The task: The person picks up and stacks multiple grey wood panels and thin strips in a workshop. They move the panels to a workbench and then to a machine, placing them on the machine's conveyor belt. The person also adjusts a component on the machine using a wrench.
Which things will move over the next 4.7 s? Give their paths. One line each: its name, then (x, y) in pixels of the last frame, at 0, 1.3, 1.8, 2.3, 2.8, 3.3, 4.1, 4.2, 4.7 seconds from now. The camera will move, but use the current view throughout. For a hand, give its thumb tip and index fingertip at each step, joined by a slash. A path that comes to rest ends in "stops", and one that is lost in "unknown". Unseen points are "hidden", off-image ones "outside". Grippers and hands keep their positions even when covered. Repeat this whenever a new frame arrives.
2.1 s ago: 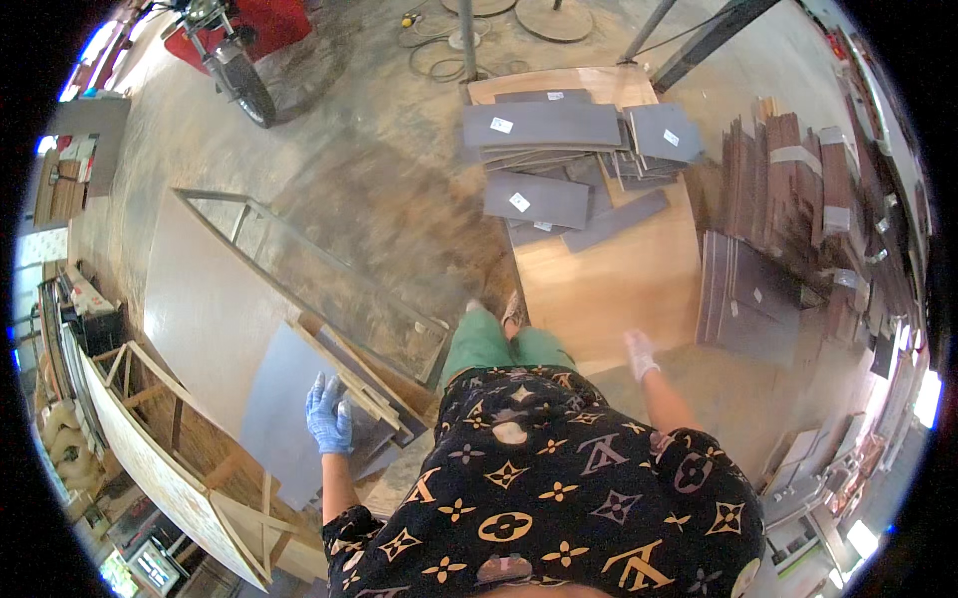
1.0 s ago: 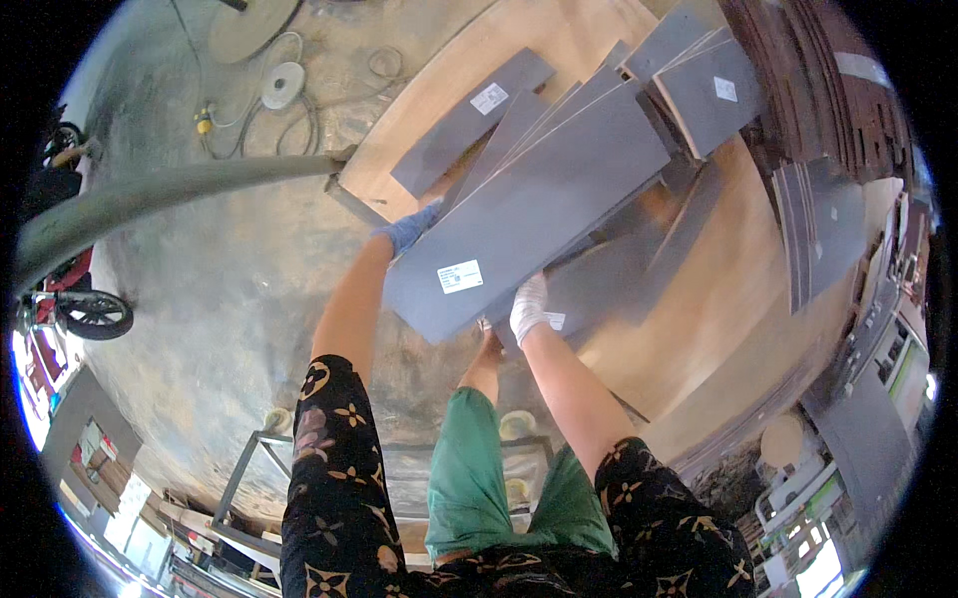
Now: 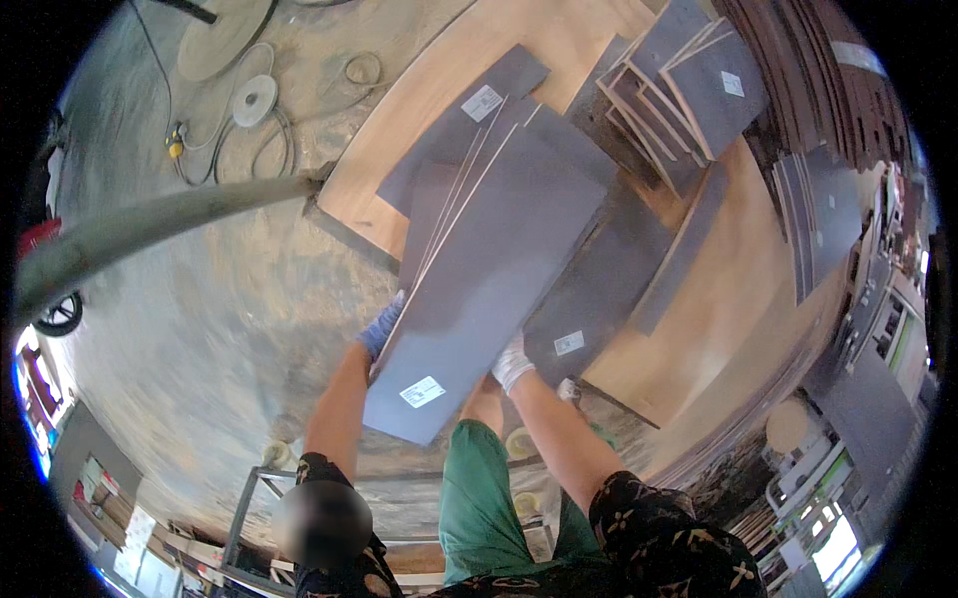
stack of long grey panels: (482, 269) (414, 500) outside outside outside hidden hidden hidden hidden
narrow grey panel with label: (461, 124) (461, 124) (461, 124) (461, 124) (461, 124) (461, 124) (497, 15) (493, 15) (509, 48)
narrow plain grey panel: (681, 247) (681, 247) (681, 247) (681, 247) (681, 247) (681, 247) (672, 77) (664, 88) (640, 111)
left hand: (403, 293)/(423, 301) (504, 488)/(493, 464) outside (506, 583)/(518, 590) outside (601, 239)/(534, 206) (487, 29)/(466, 22) (488, 28)/(467, 27) (506, 65)/(487, 46)
right hand: (500, 311)/(483, 304) (440, 468)/(451, 447) outside outside (513, 504)/(480, 486) (680, 195)/(679, 192) (640, 116)/(668, 120) (630, 127)/(660, 130) (599, 143)/(631, 152)

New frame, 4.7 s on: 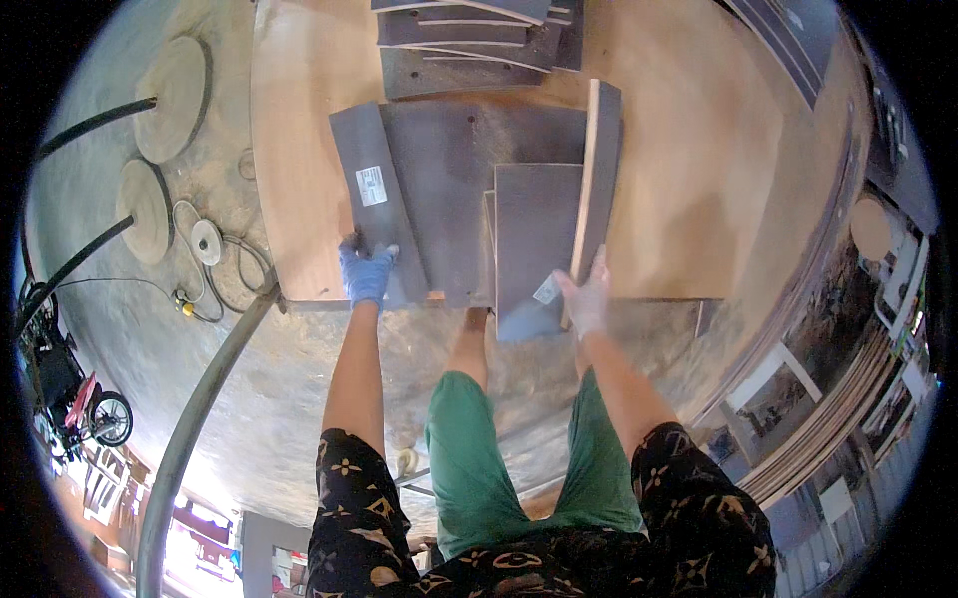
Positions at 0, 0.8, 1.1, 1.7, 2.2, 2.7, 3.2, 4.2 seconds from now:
stack of mixed-size grey panels: (516, 227) (516, 227) (498, 227) (515, 219) (514, 244) (524, 267) (553, 247) outside
narrow grey panel with label: (377, 202) (393, 199) (402, 203) (561, 223) (557, 260) (564, 276) (632, 253) outside
narrow plain grey panel: (594, 187) (585, 176) (585, 181) (588, 150) (596, 169) (593, 181) hidden hidden
left hand: (391, 250)/(354, 237) (378, 219)/(350, 223) (386, 234)/(372, 231) (482, 230)/(438, 224) (467, 247)/(443, 248) (461, 301)/(459, 313) (452, 380)/(459, 371) outside
right hand: (557, 275)/(604, 249) (574, 239)/(621, 237) (576, 247)/(602, 239) (606, 228)/(604, 237) (600, 268)/(598, 271) (619, 284)/(597, 290) (669, 333)/(639, 303) outside

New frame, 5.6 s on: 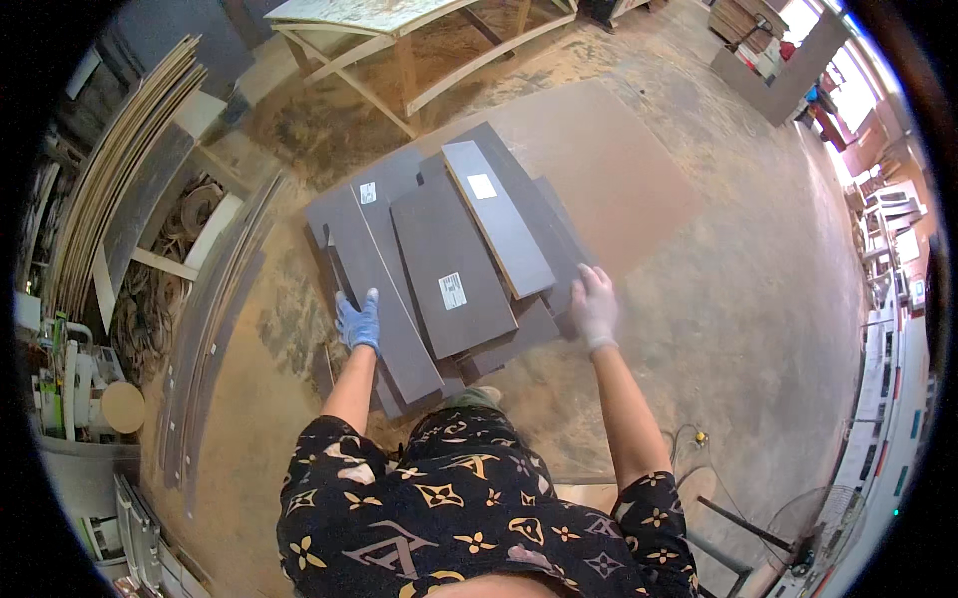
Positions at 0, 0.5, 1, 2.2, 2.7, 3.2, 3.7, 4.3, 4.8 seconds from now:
stack of squarish grey panels: (564, 581) (564, 581) (564, 581) (563, 576) (566, 562) (568, 503) (570, 492) (578, 483) (658, 453)
left hand: (366, 293)/(334, 294) (421, 249)/(390, 231) (667, 501)/(682, 493) (582, 562)/(584, 561) (591, 536)/(594, 535) (604, 477)/(598, 472) (595, 479)/(590, 476) (614, 466)/(607, 469) (677, 400)/(672, 411)
right hand: (573, 283)/(579, 265) (636, 378)/(653, 363) (552, 568)/(549, 569) (549, 577)/(537, 571) (561, 555)/(550, 551) (550, 524)/(545, 521) (571, 525)/(569, 522) (586, 518)/(583, 514) (689, 487)/(683, 476)

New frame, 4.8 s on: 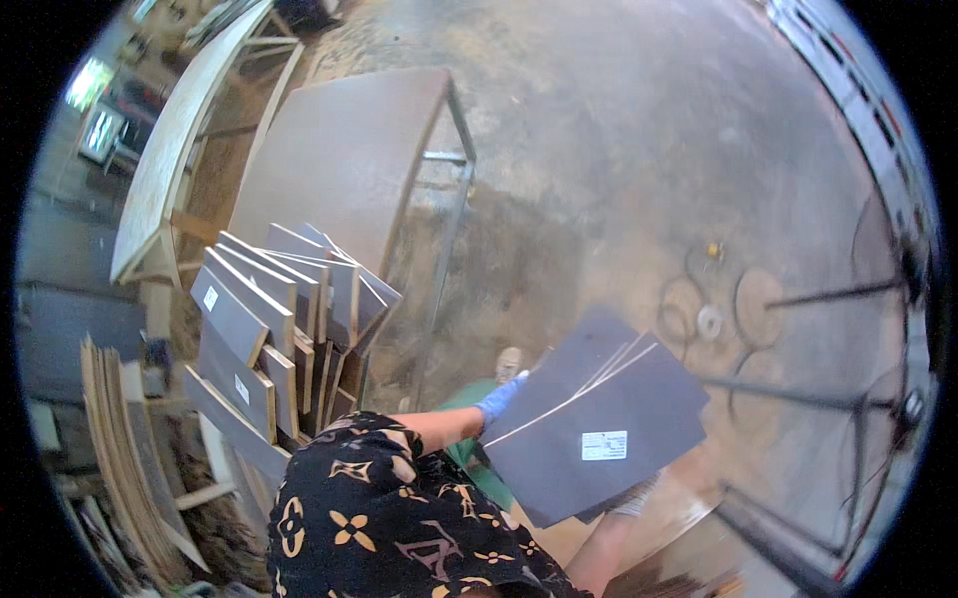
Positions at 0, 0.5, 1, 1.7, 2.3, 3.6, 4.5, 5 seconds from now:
stack of squarish grey panels: (596, 422) (438, 154) (316, 167) (325, 173) stops
short grey wood strip: hidden hidden hidden (377, 496) (377, 496) (377, 496) (343, 531) (312, 344)
left hand: (528, 372)/(546, 380) (317, 199)/(350, 198) (276, 152)/(246, 173) (403, 499)/(401, 504) outside (321, 557)/(321, 554) (333, 544)/(334, 545) (327, 442)/(324, 447)
right hand: (656, 456)/(644, 440) (454, 91)/(444, 104) (293, 100)/(303, 104) (224, 290)/(201, 274) (239, 589)/(224, 585) (317, 525)/(312, 527) (306, 539)/(306, 532) (298, 362)/(292, 347)

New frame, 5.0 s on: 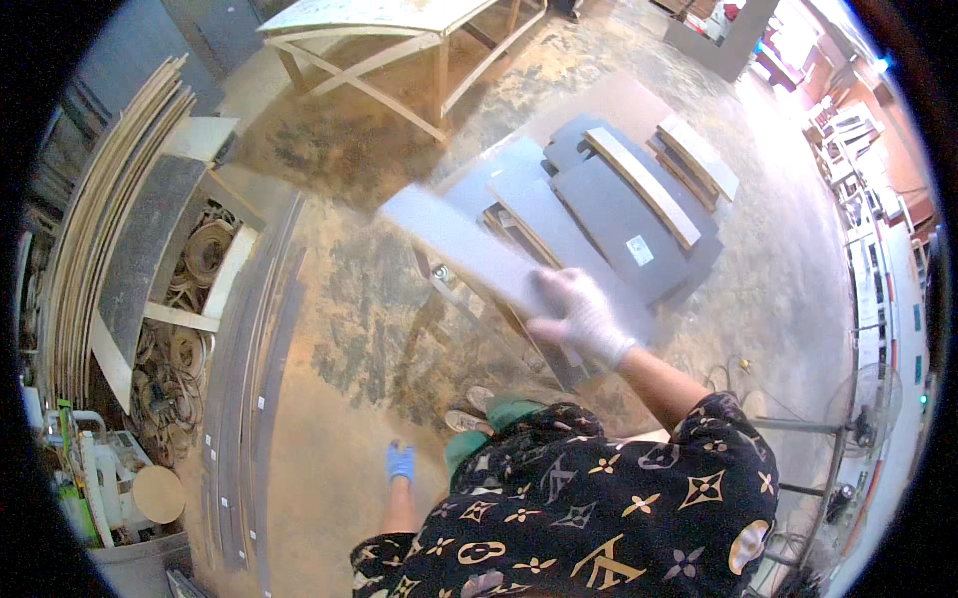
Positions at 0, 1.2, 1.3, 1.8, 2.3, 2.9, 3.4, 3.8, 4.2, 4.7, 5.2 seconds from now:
bundle of long thin grey strips: (266, 396) (266, 396) (266, 396) (266, 396) (266, 396) (266, 396) (266, 396) (266, 396) (266, 396) (266, 396) (235, 374)
left hand: (412, 447)/(397, 444) outside outside (209, 572)/(214, 573) (193, 591)/(199, 592) (189, 586)/(193, 586) (175, 556)/(178, 555) (155, 493)/(158, 492) (149, 444)/(153, 444) (200, 392)/(200, 391) (229, 373)/(227, 372)
right hand: (534, 331)/(539, 280) (275, 523)/(272, 510) (275, 509)/(272, 497) (174, 483)/(175, 477) (170, 541)/(169, 534) (169, 546)/(172, 542) (160, 517)/(163, 514) (155, 467)/(159, 463) (157, 441)/(163, 439) (207, 391)/(211, 388) (223, 383)/(225, 382)

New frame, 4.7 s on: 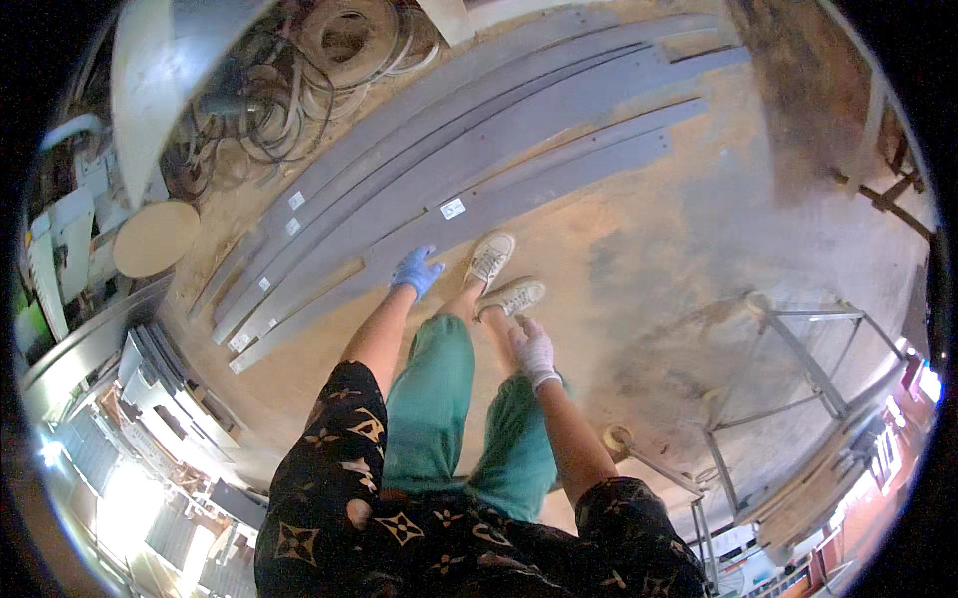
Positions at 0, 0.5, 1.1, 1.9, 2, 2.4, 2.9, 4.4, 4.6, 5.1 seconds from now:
bundle of long thin grey strips: (449, 221) (487, 166) (478, 163) (541, 144) (544, 145) (543, 155) (552, 150) hidden hidden hidden
left hand: (445, 260)/(433, 241) (472, 156)/(461, 144) (464, 166)/(456, 146) (504, 156)/(501, 134) (505, 162)/(503, 139) (504, 174)/(495, 152) (512, 176)/(502, 151) unknown
right hand: (512, 328)/(520, 314) (496, 234)/(497, 226) (486, 218)/(486, 211) (520, 211)/(518, 204) (524, 210)/(521, 203) (528, 206)/(522, 200) (534, 206)/(528, 199) outside unknown

